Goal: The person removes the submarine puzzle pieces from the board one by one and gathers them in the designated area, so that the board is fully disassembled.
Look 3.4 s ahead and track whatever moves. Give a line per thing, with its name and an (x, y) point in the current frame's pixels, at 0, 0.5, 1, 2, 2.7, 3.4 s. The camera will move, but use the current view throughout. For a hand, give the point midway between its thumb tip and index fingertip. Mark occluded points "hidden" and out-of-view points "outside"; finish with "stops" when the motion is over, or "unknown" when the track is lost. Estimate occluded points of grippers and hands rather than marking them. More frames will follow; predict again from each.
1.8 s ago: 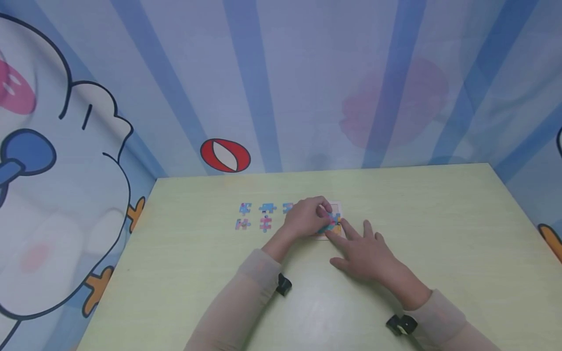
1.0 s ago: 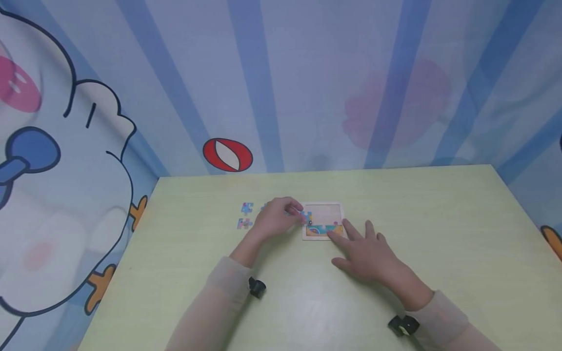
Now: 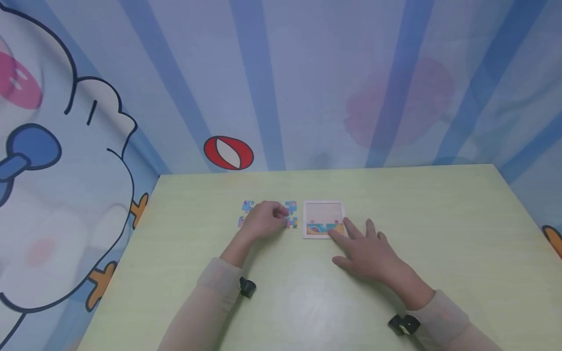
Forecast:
left hand: (287, 214) (294, 213) (305, 218) (312, 223) (312, 223) (310, 219)

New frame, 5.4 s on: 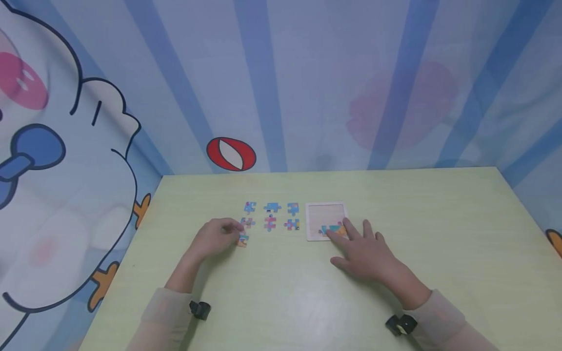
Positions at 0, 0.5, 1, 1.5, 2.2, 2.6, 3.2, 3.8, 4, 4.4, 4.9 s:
teal and orange edge puzzle piece: (328, 229) (328, 229) (328, 229) (328, 229) (328, 230) (328, 230) (328, 229) (312, 230) (300, 231) (281, 236) (269, 238)
left hand: (243, 228) (251, 221) (281, 221) (308, 222) (320, 228) (320, 228) (318, 225) (302, 222) (291, 223) (273, 227) (264, 229)

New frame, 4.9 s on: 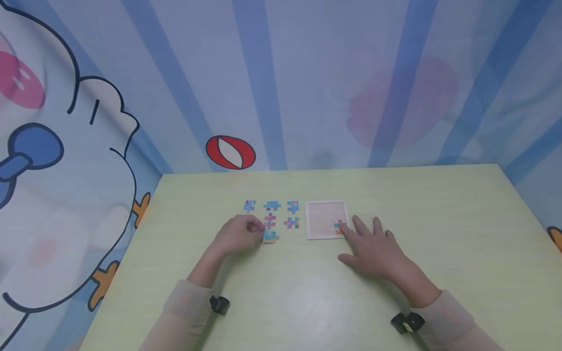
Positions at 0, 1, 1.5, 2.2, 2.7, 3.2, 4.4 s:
orange and yellow corner puzzle piece: (339, 227) (339, 227) (339, 227) (339, 227) (341, 228) (342, 227) (304, 226)
left hand: (264, 227) (272, 223) (297, 221) (329, 219) (333, 220) (334, 220) (299, 216)

